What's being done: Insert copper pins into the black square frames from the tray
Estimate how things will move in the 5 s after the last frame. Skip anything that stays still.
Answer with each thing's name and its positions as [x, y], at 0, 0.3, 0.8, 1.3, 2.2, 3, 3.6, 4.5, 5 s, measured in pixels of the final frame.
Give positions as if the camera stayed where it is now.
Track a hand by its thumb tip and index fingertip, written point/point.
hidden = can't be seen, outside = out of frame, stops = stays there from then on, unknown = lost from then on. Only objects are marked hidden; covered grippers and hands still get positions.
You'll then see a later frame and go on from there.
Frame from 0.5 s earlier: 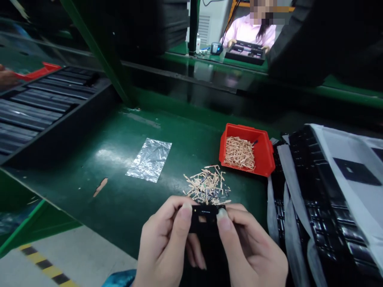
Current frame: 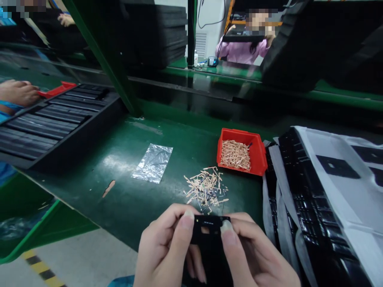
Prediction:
black square frame: [207, 228] [211, 240] [215, 252] [214, 267] outside outside outside outside outside

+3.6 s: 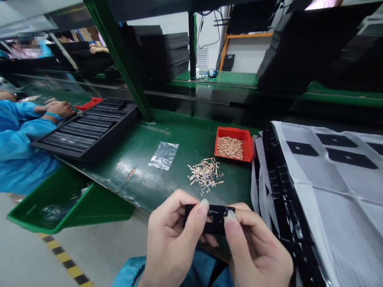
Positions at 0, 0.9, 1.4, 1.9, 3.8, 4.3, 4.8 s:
black square frame: [210, 220] [208, 209] [204, 208] [199, 207] [219, 225] [225, 239] [236, 236]
left hand: [206, 199]/[203, 219] [202, 192]/[207, 213] unknown

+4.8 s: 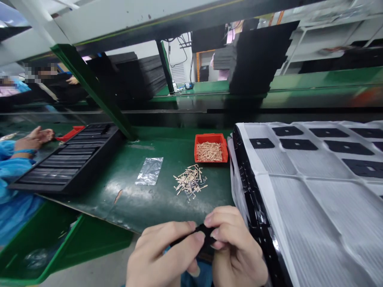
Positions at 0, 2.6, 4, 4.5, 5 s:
small thin pin strip: hidden hidden [185, 186] [187, 188] [193, 192]
left hand: [191, 241]/[202, 246] [190, 126]/[186, 121] [191, 189]/[187, 186] [192, 187]/[188, 188] [191, 190]/[195, 192]

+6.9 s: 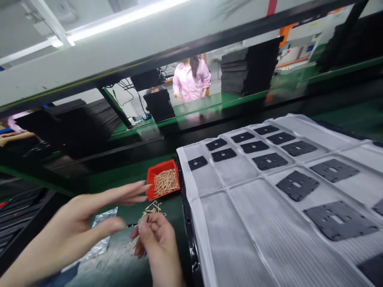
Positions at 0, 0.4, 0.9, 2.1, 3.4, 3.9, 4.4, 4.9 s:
black square frame: [223, 155] [224, 154] [192, 136] [130, 241] [135, 238] [135, 239] [136, 240] [137, 242]
left hand: [150, 195]/[151, 172] [221, 157]/[217, 152] [195, 142]/[188, 145] [129, 247]/[131, 232] [133, 242]/[138, 229] [132, 245]/[136, 232] [132, 244]/[138, 229] [135, 244]/[142, 232]
right hand: [144, 221]/[140, 227] [168, 208]/[163, 217] [159, 213]/[157, 219] [138, 237]/[139, 242] [146, 233]/[146, 239] [144, 232]/[146, 241] [146, 234]/[147, 239] [147, 233]/[148, 238]

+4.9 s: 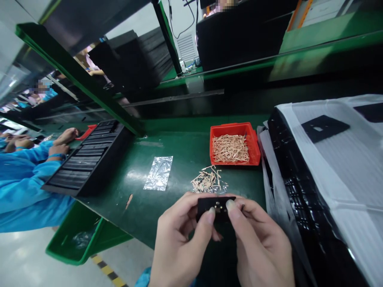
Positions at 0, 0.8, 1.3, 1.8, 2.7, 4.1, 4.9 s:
black square frame: [217, 209] [208, 218] [210, 219] [210, 220] [213, 217] [217, 222] [216, 253]
left hand: [213, 210]/[223, 201] [207, 222]/[219, 204] [211, 222]/[223, 204] [214, 224]/[223, 206] [213, 215]/[223, 203] [211, 219]/[226, 208] [204, 231]/[217, 239]
right hand: [231, 205]/[226, 208] [220, 211]/[217, 215] [223, 210]/[220, 217] [223, 210]/[220, 217] [227, 209]/[224, 218] [224, 215]/[223, 220] [231, 246]/[228, 258]

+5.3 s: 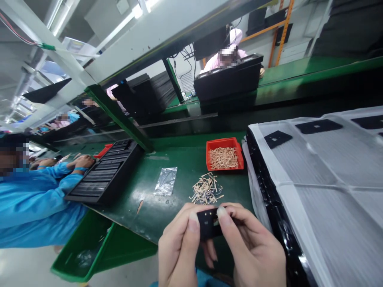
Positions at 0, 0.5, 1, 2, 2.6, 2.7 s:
black square frame: [209, 223] [210, 229] [206, 229] [198, 234] [190, 228] [192, 230]
left hand: [197, 213]/[214, 213] [199, 212]/[209, 219] [193, 213]/[208, 223] [181, 211]/[190, 229] [198, 211]/[194, 226] [192, 209]/[193, 225]
right hand: [222, 215]/[219, 220] [218, 222]/[217, 230] [216, 224]/[213, 230] [219, 233]/[222, 218] [214, 234]/[215, 226] [216, 232]/[212, 226]

